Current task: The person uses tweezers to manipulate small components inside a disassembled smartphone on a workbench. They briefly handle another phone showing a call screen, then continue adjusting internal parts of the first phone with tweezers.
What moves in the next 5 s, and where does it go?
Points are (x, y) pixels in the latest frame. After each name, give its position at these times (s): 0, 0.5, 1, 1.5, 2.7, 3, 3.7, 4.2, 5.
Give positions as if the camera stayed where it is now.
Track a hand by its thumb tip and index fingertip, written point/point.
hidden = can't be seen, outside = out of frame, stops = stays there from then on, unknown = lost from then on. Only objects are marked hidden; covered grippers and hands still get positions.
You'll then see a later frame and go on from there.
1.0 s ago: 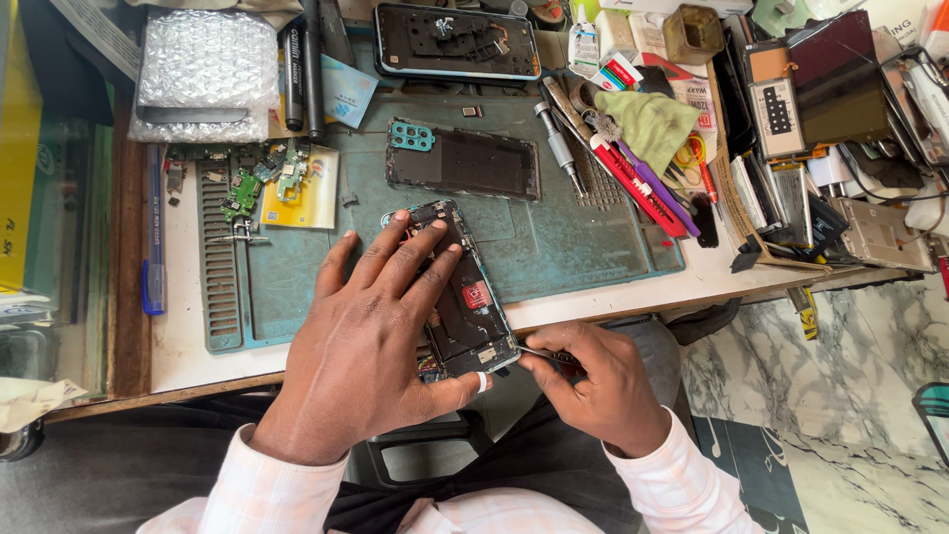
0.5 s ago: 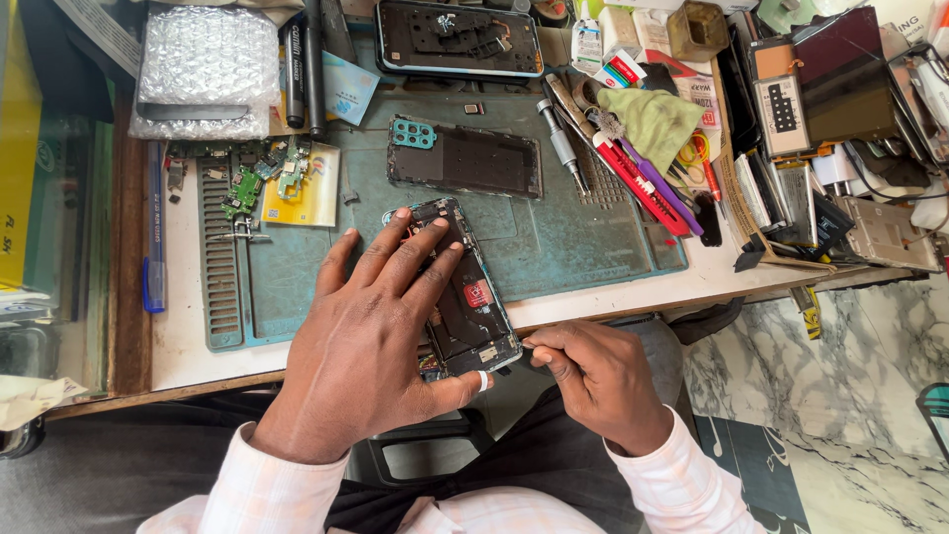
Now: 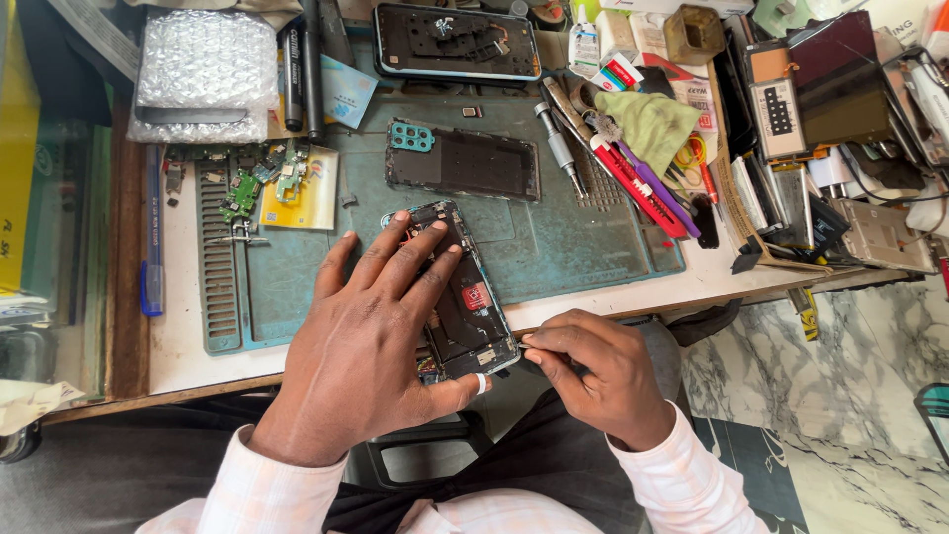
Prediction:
dark metal tweezers: (549, 353) (549, 355) (547, 352) (549, 353) (542, 357) (542, 356) (542, 356) (541, 355) (512, 370)
left hand: (479, 387)/(447, 242) (479, 387)/(447, 242) (477, 389)/(447, 242) (475, 387)/(447, 243) (461, 390)/(449, 249) (461, 388)/(449, 249) (463, 388)/(450, 250) (487, 406)/(450, 249) (435, 390)/(441, 259)
right hand: (530, 354)/(534, 339) (527, 355)/(539, 340) (530, 355)/(530, 334) (529, 353)/(532, 337) (519, 361)/(530, 343) (517, 358)/(526, 345) (523, 355)/(528, 342) (521, 359)/(530, 345) (499, 368)/(493, 352)

